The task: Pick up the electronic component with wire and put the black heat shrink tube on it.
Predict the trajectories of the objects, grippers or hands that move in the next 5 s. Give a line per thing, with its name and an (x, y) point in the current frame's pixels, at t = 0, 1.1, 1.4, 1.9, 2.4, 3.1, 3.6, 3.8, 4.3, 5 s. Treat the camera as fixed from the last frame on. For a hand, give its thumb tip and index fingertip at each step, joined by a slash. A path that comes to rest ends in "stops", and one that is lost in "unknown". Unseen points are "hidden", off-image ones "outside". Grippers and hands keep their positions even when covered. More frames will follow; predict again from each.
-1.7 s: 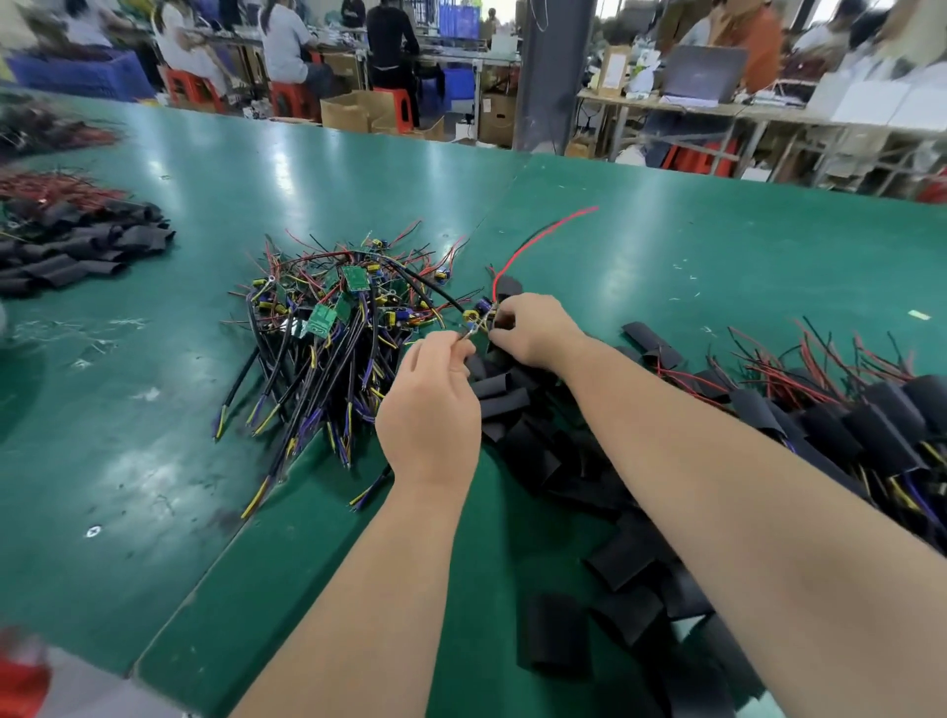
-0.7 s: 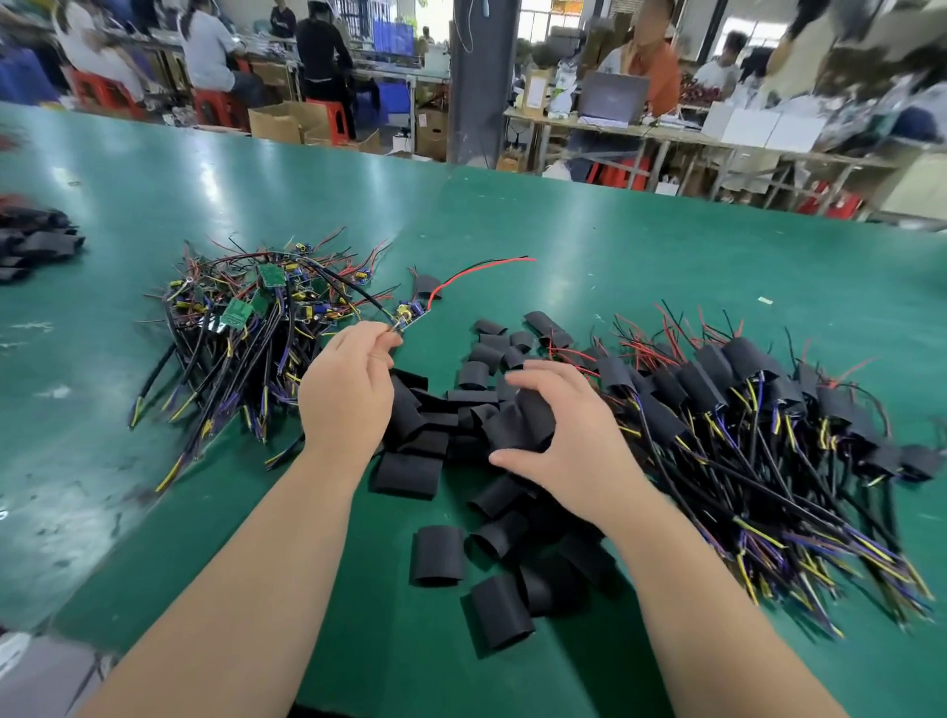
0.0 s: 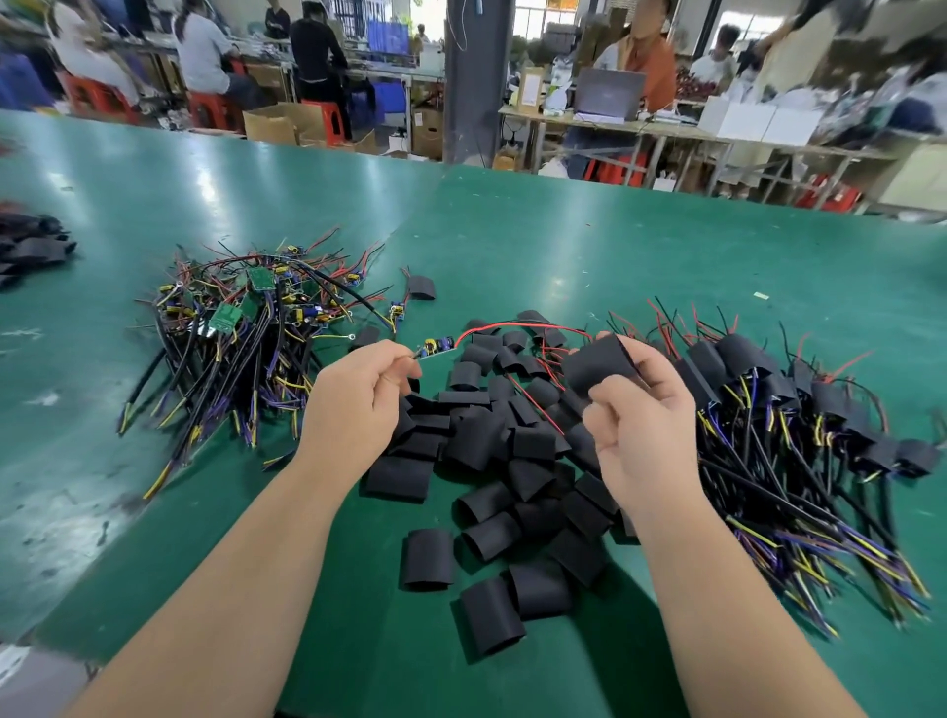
small circuit board with wires: (435, 348) (436, 345) (442, 350) (447, 354) (437, 346) (452, 355) (466, 369) (466, 369) (515, 385) (515, 380)
black heat shrink tube: (599, 364) (648, 353) (637, 349) (651, 347) (653, 353) (651, 350) (659, 353) (654, 357) (564, 360) (566, 368)
left hand: (394, 355)/(415, 369) (398, 352)/(417, 367) (401, 355)/(421, 368) (399, 362)/(423, 370) (400, 347)/(416, 366) (406, 356)/(425, 368) (420, 366)/(436, 377) (420, 368)/(437, 379) (482, 390)/(486, 401) (474, 379)/(479, 389)
right hand: (589, 393)/(596, 350) (674, 344)/(665, 356) (673, 338)/(640, 340) (704, 328)/(622, 334) (688, 332)/(663, 352) (685, 333)/(662, 348) (701, 329)/(665, 342) (689, 323)/(660, 339) (575, 352)/(567, 353) (559, 370)/(559, 351)

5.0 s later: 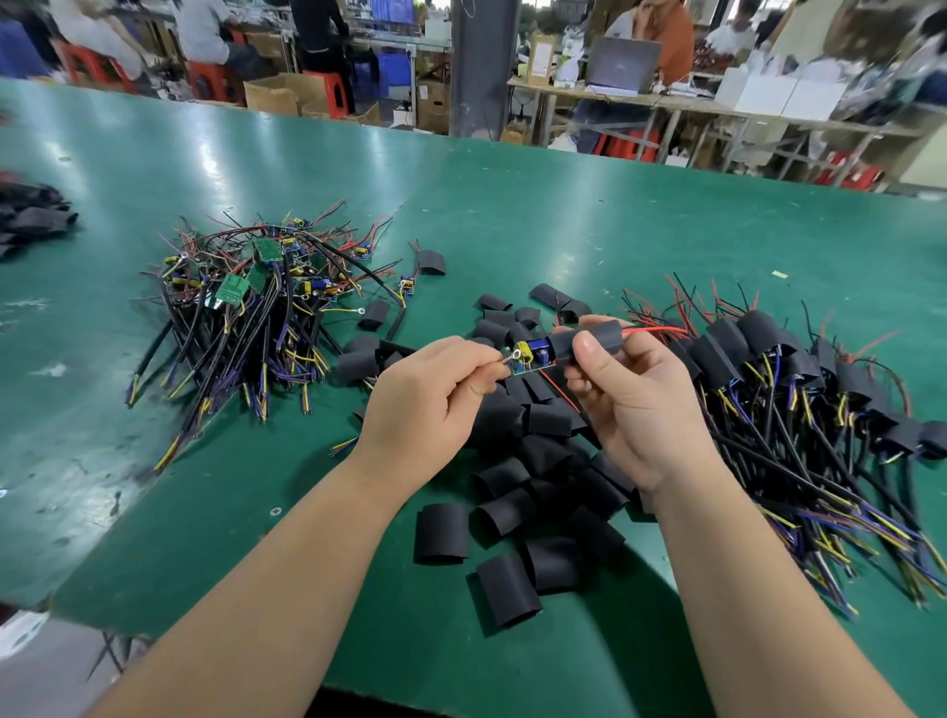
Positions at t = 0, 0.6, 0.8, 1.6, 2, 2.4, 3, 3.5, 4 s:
small circuit board with wires: (533, 354) (531, 361) (537, 368) (686, 327) hidden hidden hidden hidden hidden
black heat shrink tube: (586, 342) (562, 356) (540, 368) (682, 324) hidden hidden hidden hidden hidden
left hand: (491, 352)/(495, 363) (498, 363)/(501, 367) (493, 368)/(492, 366) (331, 355)/(306, 332) (330, 316)/(331, 336) (323, 346)/(315, 388) (307, 345)/(287, 342) (311, 290)/(300, 292) (348, 301)/(305, 346)
right hand: (580, 343)/(579, 325) (554, 350)/(548, 354) (521, 365)/(534, 345) (679, 334)/(672, 310) (598, 429)/(606, 392) (657, 406)/(630, 378) (627, 389)/(623, 378) (627, 383)/(621, 379) (627, 381)/(619, 378)

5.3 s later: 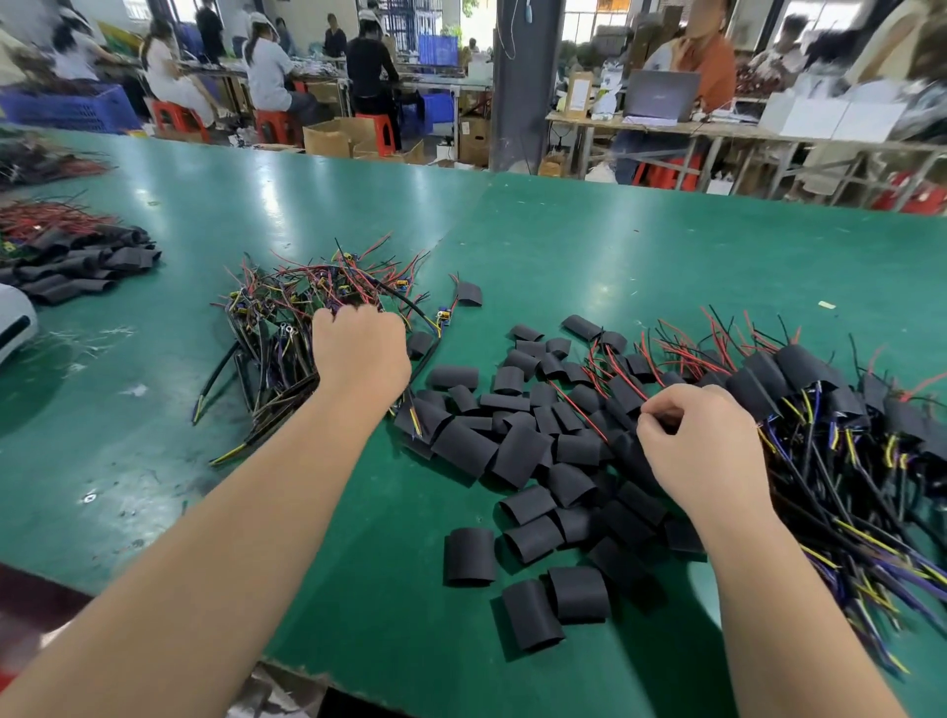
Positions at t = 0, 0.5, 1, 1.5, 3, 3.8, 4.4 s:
small circuit board with wires: hidden hidden hidden hidden (562, 402) (427, 333) (433, 334)
black heat shrink tube: hidden hidden hidden hidden hidden (462, 379) (623, 357)
left hand: (383, 346)/(384, 345) (395, 340)/(381, 357) (368, 346)/(380, 316) (367, 337)/(360, 327) (525, 403)/(538, 409) (396, 349)/(403, 352) (397, 346)/(409, 353)
right hand: (651, 414)/(641, 410) (646, 413)/(636, 412) (643, 415)/(632, 415) (642, 413)/(632, 412) (660, 351)/(636, 328) (454, 389)/(471, 381) (609, 373)/(634, 347)

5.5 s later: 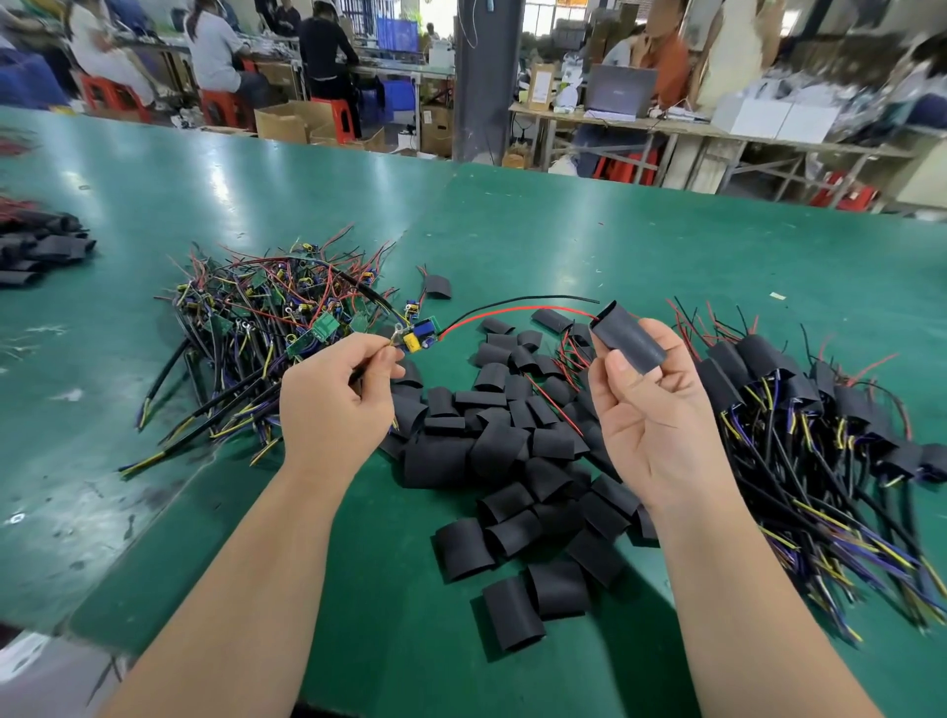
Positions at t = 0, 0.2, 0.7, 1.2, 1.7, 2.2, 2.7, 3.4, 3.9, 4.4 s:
small circuit board with wires: (419, 336) (438, 354) (494, 377) (508, 384) (515, 374) (520, 385) (689, 277) (648, 383) hidden hidden
black heat shrink tube: (627, 338) (637, 332) (544, 363) (521, 383) (537, 371) (523, 383) (687, 272) (646, 382) hidden hidden
small circuit board with wires: hidden hidden hidden hidden hidden hidden hidden hidden (375, 300) (510, 351)
left hand: (382, 344)/(398, 350) (403, 358)/(414, 366) (453, 374)/(466, 386) (465, 382)/(481, 389) (453, 390)/(482, 380) (483, 403)/(491, 405) (328, 375)/(319, 346) (332, 370)/(323, 346) (329, 314)/(337, 313) (443, 356)/(443, 365)
right hand: (613, 363)/(637, 327) (620, 361)/(648, 321) (538, 387)/(537, 346) (513, 402)/(512, 366) (535, 375)/(524, 371) (487, 393)/(480, 381) (664, 285)/(667, 314) (647, 395)/(642, 361) (627, 375)/(605, 353) (495, 397)/(528, 357)

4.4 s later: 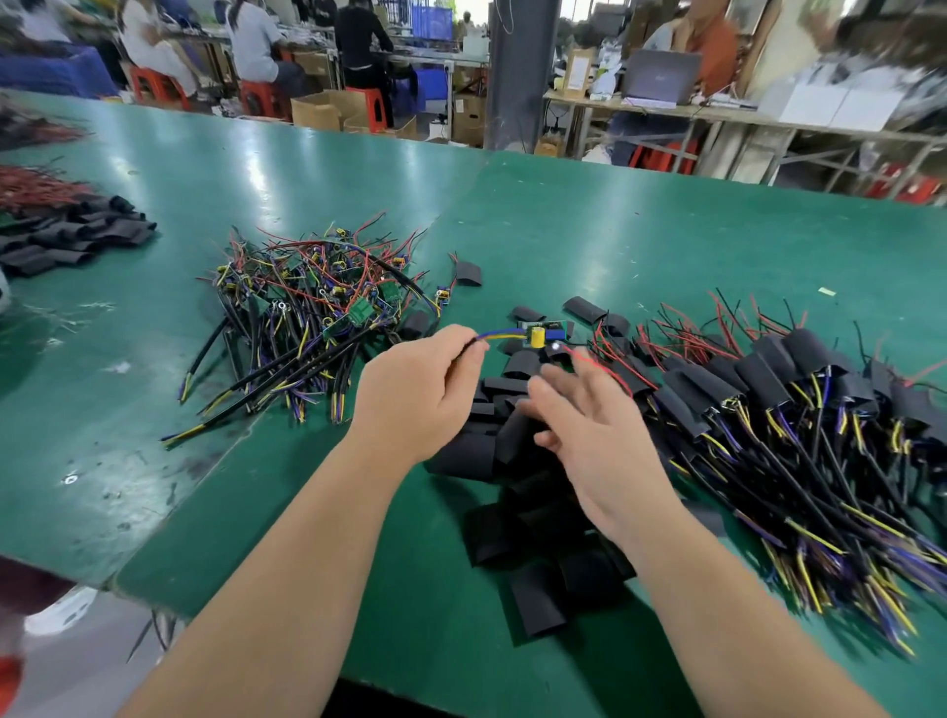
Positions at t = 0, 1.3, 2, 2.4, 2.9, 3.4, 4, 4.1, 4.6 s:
small circuit board with wires: (545, 338) (483, 340) (500, 343) (519, 361) (547, 389) (559, 376) (555, 382) (560, 383) (558, 389)
black heat shrink tube: hidden (616, 372) (721, 325) (744, 322) (703, 325) (617, 364) (590, 375) (599, 373) (562, 389)
left hand: (476, 340)/(476, 350) (458, 349)/(458, 369) (472, 350)/(471, 367) (488, 365)/(491, 370) (521, 393)/(516, 404) (524, 374)/(525, 383) (524, 384)/(523, 394) (528, 383)/(529, 395) (516, 392)/(514, 399)
right hand: (528, 384)/(561, 345) (588, 383)/(636, 374) (734, 315)/(721, 312) (751, 309)/(742, 313) (746, 311)/(682, 294) (600, 362)/(612, 347) (559, 389)/(574, 365) (568, 385)/(581, 360) (525, 401)/(533, 363)

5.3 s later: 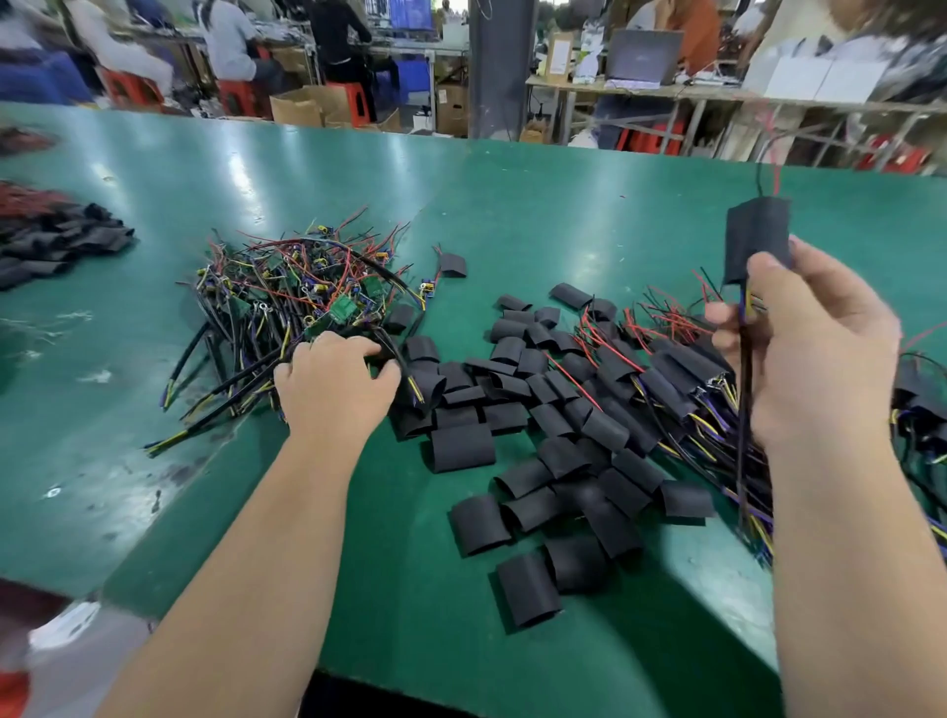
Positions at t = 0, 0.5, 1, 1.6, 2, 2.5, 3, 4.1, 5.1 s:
small circuit board with wires: (756, 246) (710, 345) (704, 344) hidden hidden hidden hidden hidden hidden
black heat shrink tube: (756, 240) (709, 344) (704, 343) hidden hidden hidden hidden hidden hidden
small circuit board with wires: hidden hidden hidden hidden hidden (376, 286) (419, 263) (528, 356) (433, 319)
left hand: (388, 355)/(378, 344) (391, 338)/(394, 376) (328, 299)/(362, 308) (336, 320)/(363, 346) (401, 334)/(368, 356) (366, 292)/(380, 309) (358, 296)/(389, 289) (508, 364)/(526, 319) (408, 331)/(412, 350)
right hand: (753, 261)/(770, 241) (697, 340)/(682, 317) (683, 333)/(663, 316) (681, 337)/(657, 319) (669, 338)/(648, 319) (660, 340)/(638, 324) (646, 342)/(622, 326) (548, 354)/(550, 350) (560, 348)/(544, 337)

